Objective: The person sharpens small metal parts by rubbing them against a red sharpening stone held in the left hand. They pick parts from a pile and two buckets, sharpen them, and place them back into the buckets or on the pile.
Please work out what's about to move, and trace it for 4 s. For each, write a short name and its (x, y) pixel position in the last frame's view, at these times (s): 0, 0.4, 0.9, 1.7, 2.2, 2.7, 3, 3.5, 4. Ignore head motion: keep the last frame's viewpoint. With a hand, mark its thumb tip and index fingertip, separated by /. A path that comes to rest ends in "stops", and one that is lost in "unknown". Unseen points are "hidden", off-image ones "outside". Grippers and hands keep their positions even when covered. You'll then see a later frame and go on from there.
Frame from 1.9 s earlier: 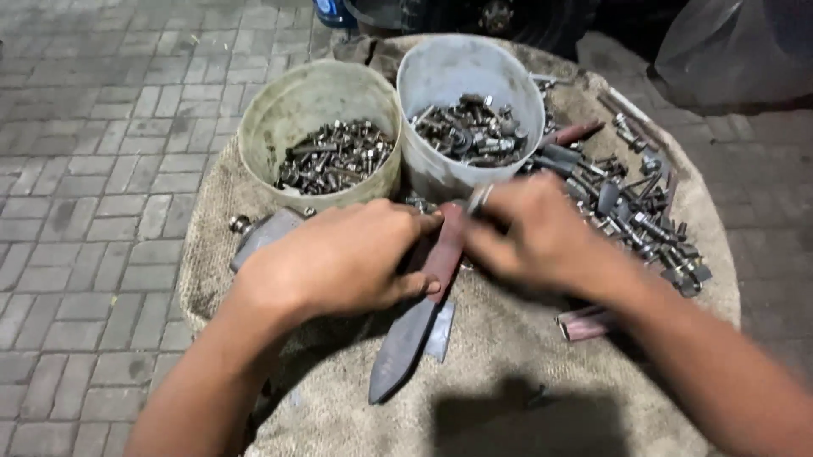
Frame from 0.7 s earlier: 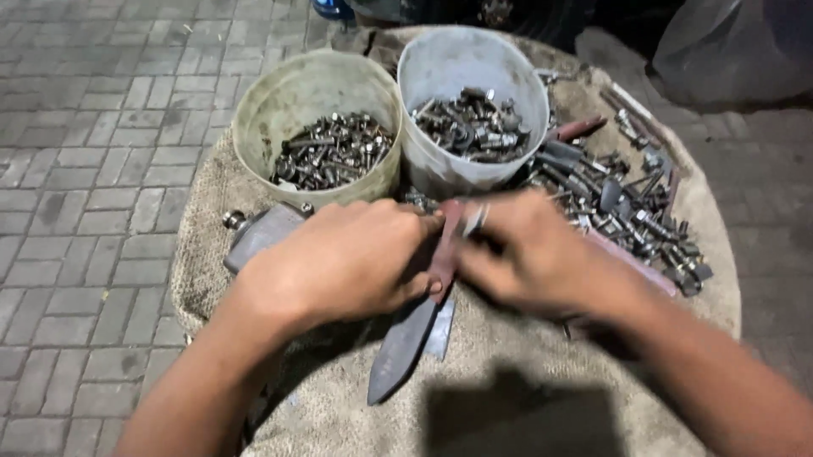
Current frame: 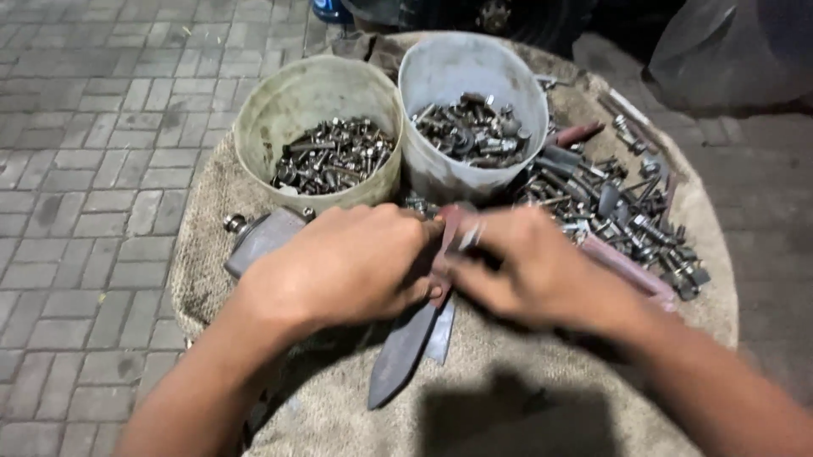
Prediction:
silver socket-head bolt: (470, 236) (474, 235) (468, 241) (471, 227) (475, 223) (565, 166) (551, 176) (542, 171) (583, 143)
left hand: (439, 284)/(428, 245) (434, 283)/(424, 250) (439, 285)/(426, 247) (435, 285)/(426, 244) (431, 295)/(420, 264) (501, 250)/(493, 185) (520, 241)/(526, 199) (541, 267)/(532, 229) (426, 223)/(409, 180)
right hand: (436, 266)/(426, 242) (444, 260)/(432, 266) (440, 270)/(428, 248) (442, 258)/(434, 257) (451, 266)/(458, 257) (558, 159)/(544, 212) (546, 172)/(528, 214) (525, 212)/(496, 257) (560, 181)/(578, 202)

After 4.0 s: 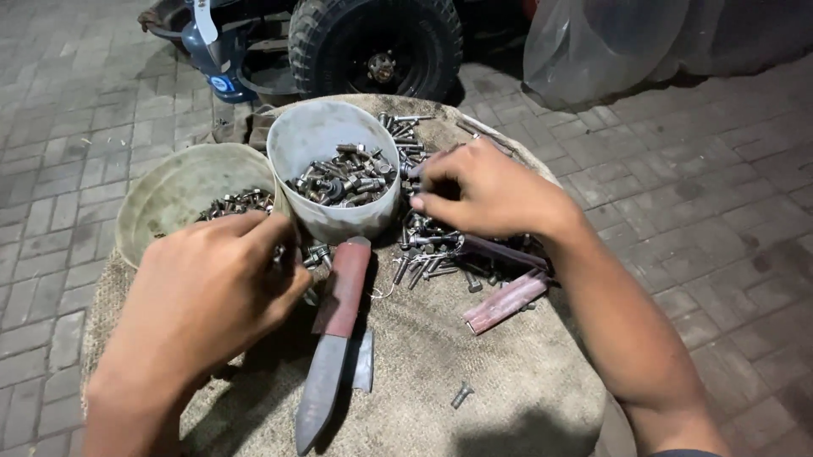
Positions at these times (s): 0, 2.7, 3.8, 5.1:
thin dark-headed bolt: hidden (379, 218) (355, 220) (352, 270)
left hand: (308, 268)/(286, 235) (383, 338)/(409, 300) (352, 247)/(349, 247) (346, 310)/(350, 247)
right hand: (410, 202)/(433, 215) (389, 219)/(378, 188) (347, 269)/(339, 252) (364, 283)/(352, 272)

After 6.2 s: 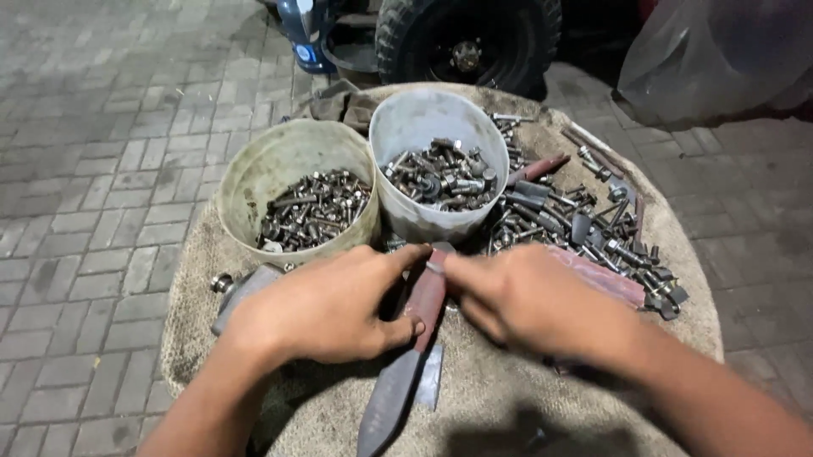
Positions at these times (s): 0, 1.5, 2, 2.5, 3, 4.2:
thin dark-headed bolt: (436, 267) (443, 266) (434, 270) (416, 312) (420, 295) (423, 292)
right hand: (459, 303)/(447, 283) (462, 290)/(458, 283) (453, 292)/(449, 286) (463, 316)/(416, 309) (462, 316)/(417, 294) (461, 307)/(415, 287)

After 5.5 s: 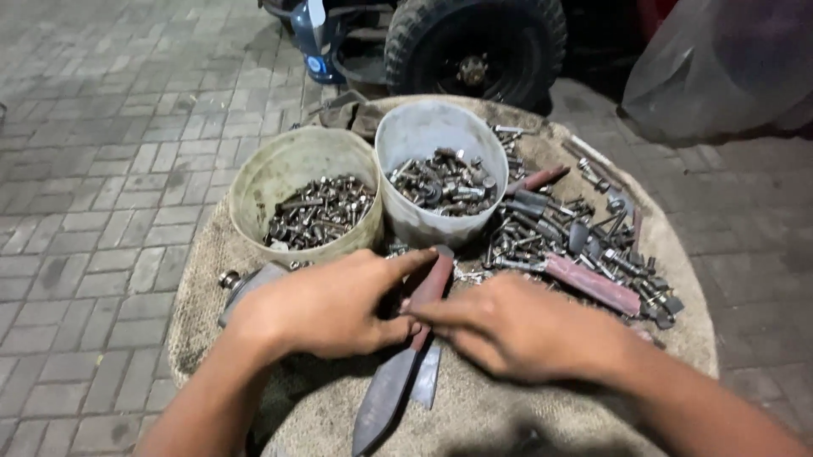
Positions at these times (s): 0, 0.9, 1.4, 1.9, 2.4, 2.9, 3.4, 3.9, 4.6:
thin dark-headed bolt: (408, 307) (441, 274) (431, 285) (430, 294) (428, 293) (439, 274) (431, 298) (439, 274) (449, 290)
left hand: (417, 323)/(435, 246) (413, 322)/(430, 246) (408, 285)/(414, 270) (400, 288)/(411, 279) (411, 302)/(414, 273) (419, 311)/(424, 252) (417, 309)/(422, 260) (417, 312)/(420, 266) (405, 305)/(406, 272)
right hand: (457, 323)/(413, 312) (452, 305)/(439, 298) (455, 308)/(431, 277) (452, 317)/(440, 303) (450, 312)/(461, 320) (457, 297)/(470, 310) (454, 308)/(467, 328) (457, 295)/(473, 308) (462, 307)/(465, 312)

